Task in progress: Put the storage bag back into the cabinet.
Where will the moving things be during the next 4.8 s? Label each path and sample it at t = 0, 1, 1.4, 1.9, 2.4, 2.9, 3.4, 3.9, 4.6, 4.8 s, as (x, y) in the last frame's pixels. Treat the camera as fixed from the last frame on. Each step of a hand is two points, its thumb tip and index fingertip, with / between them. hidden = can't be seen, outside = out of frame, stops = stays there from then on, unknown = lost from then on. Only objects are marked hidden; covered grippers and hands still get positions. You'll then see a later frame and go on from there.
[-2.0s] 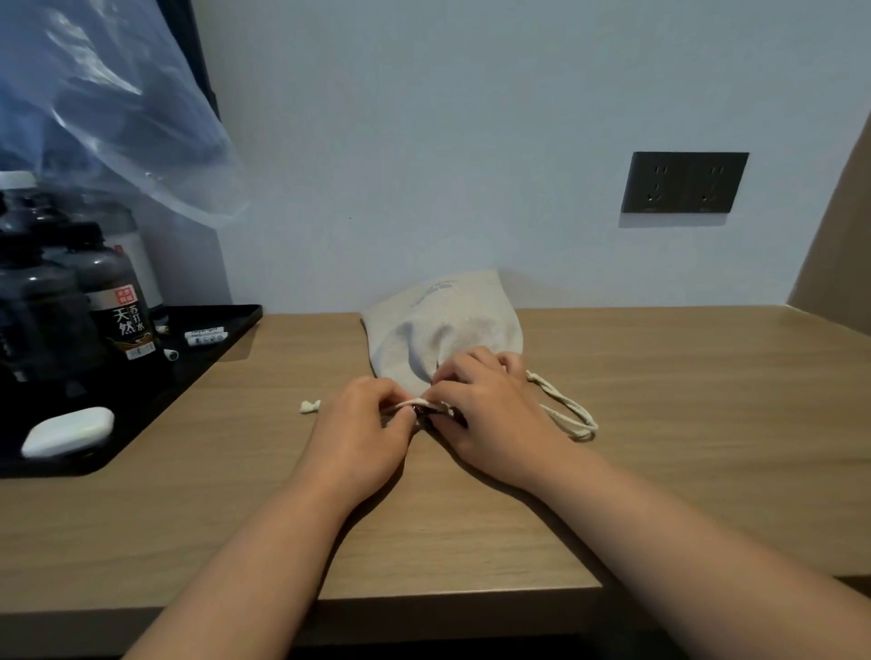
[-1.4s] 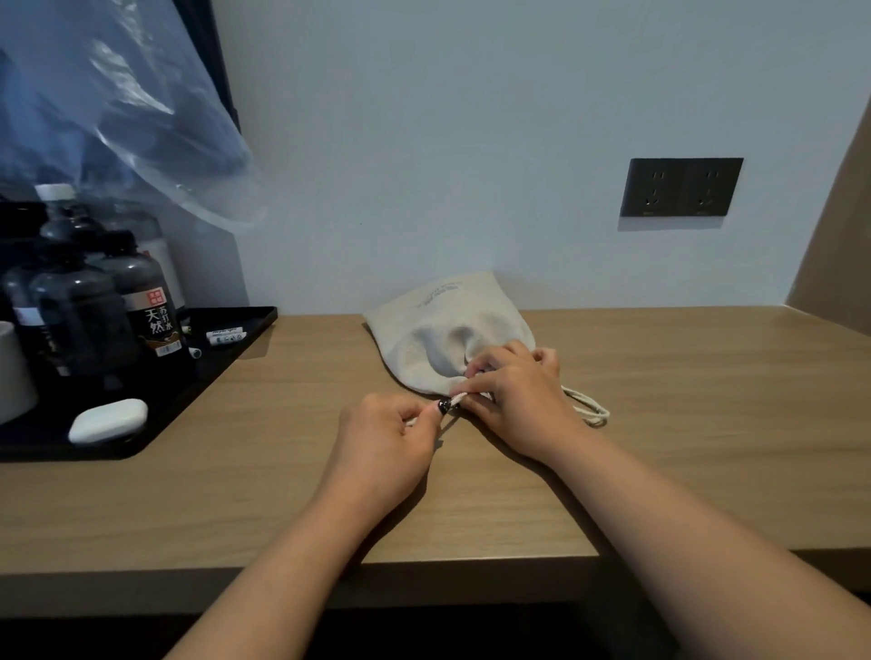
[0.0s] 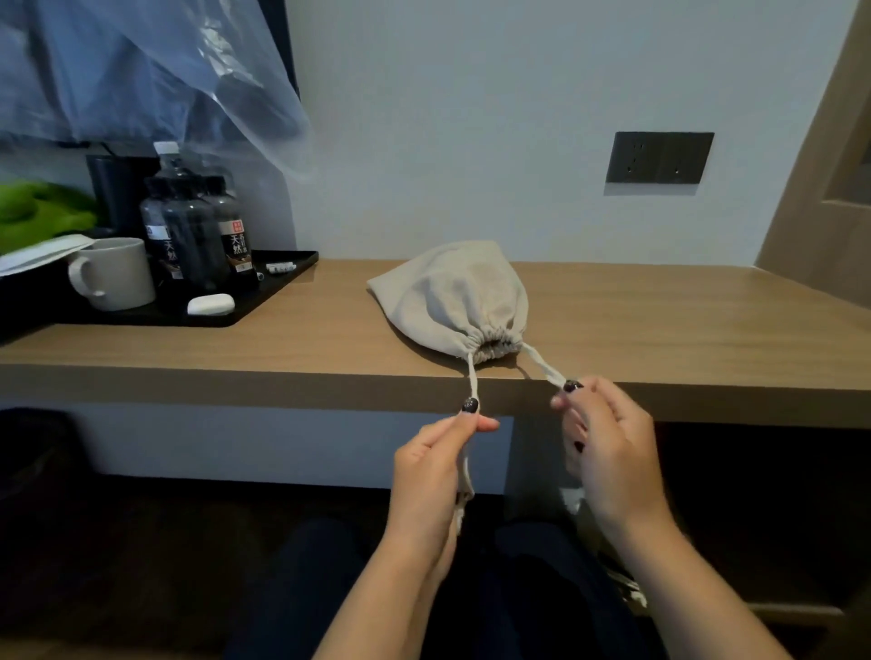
left hand: (478, 412)/(502, 425) (503, 430)/(507, 434) (482, 433)/(489, 445) (477, 440)/(484, 464) (460, 441)/(448, 465) (446, 442)/(445, 462) (451, 447)/(447, 466) (457, 427)/(454, 438) (454, 403)/(467, 420) (459, 380)/(466, 394)
right hand: (566, 383)/(554, 417) (543, 449)/(510, 454) (505, 475)/(495, 491) (502, 384)/(487, 393) (484, 418)/(499, 455) (468, 448)/(479, 465) (496, 450)/(481, 450) (520, 441)/(487, 402) (501, 415)/(478, 422) (500, 393)/(498, 398)

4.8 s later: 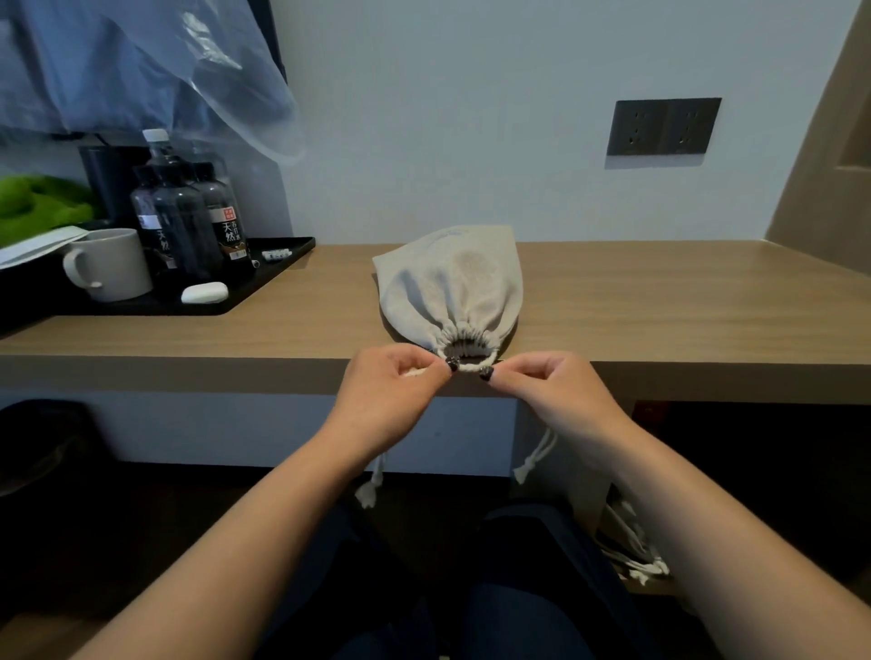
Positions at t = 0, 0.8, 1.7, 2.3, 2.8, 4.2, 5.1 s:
left hand: (444, 362)/(450, 375) (437, 347)/(452, 374) (438, 359)/(440, 387) (470, 292)/(489, 315) (495, 366)/(524, 366) (440, 308)/(465, 306) (444, 323)/(473, 317)
right hand: (486, 374)/(482, 379) (497, 343)/(488, 363) (566, 390)/(558, 407) (540, 270)/(543, 297) (482, 278)/(490, 290) (506, 325)/(492, 321) (512, 375)/(493, 326)

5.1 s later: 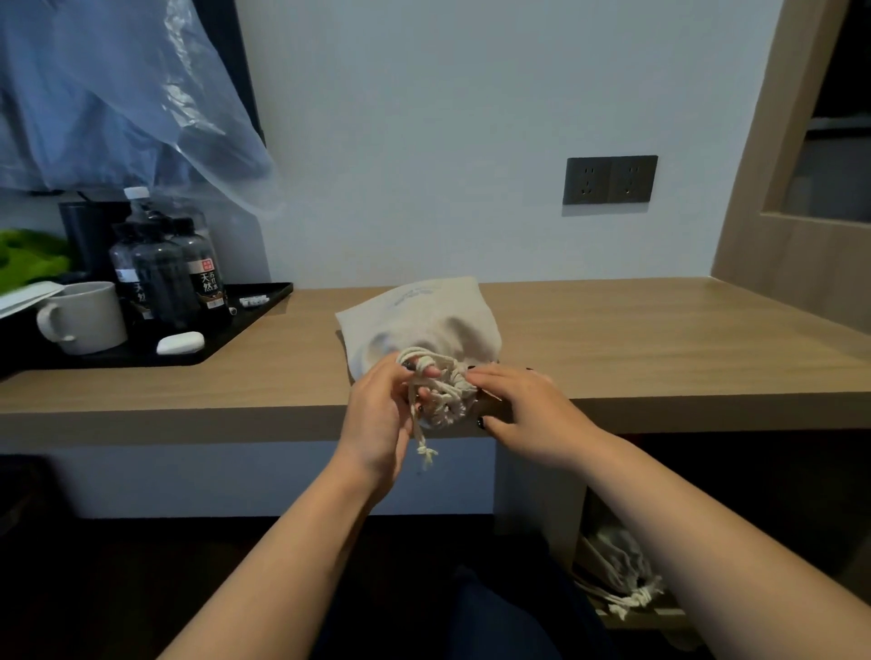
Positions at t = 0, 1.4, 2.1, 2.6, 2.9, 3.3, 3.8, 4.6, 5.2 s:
left hand: (412, 370)/(437, 365) (417, 388)/(418, 381) (435, 381)/(433, 379) (440, 384)/(430, 374) (439, 386)/(433, 373) (433, 399)/(431, 384) (432, 413)/(430, 396) (384, 401)/(426, 412) (357, 411)/(364, 448)
right hand: (479, 415)/(460, 369) (455, 377)/(432, 375) (458, 370)/(456, 362) (471, 381)/(482, 372) (458, 413)/(448, 369) (447, 413)/(442, 404) (440, 405)/(428, 406) (467, 390)/(461, 391) (491, 388)/(488, 385)

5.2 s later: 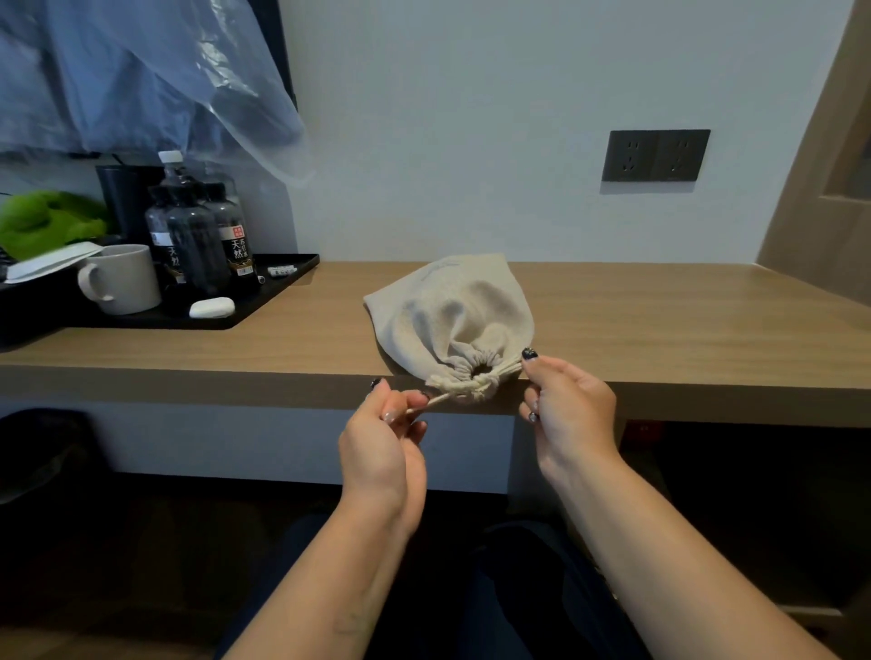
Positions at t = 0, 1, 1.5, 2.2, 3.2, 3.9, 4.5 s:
beige cloth drawstring bag: (455, 318) (455, 313) (470, 294) (718, 370) outside (764, 547) (716, 539)
left hand: (387, 381)/(394, 417) (439, 286)/(403, 303) (468, 291)/(466, 296) (712, 398)/(650, 341) (782, 631)/(766, 575) (678, 576)/(672, 518) (675, 584)/(668, 541)
right hand: (522, 366)/(520, 362) (494, 283)/(532, 305) (487, 296)/(509, 276) (759, 392)/(841, 334) outside (792, 562)/(803, 528) (755, 528)/(757, 501)

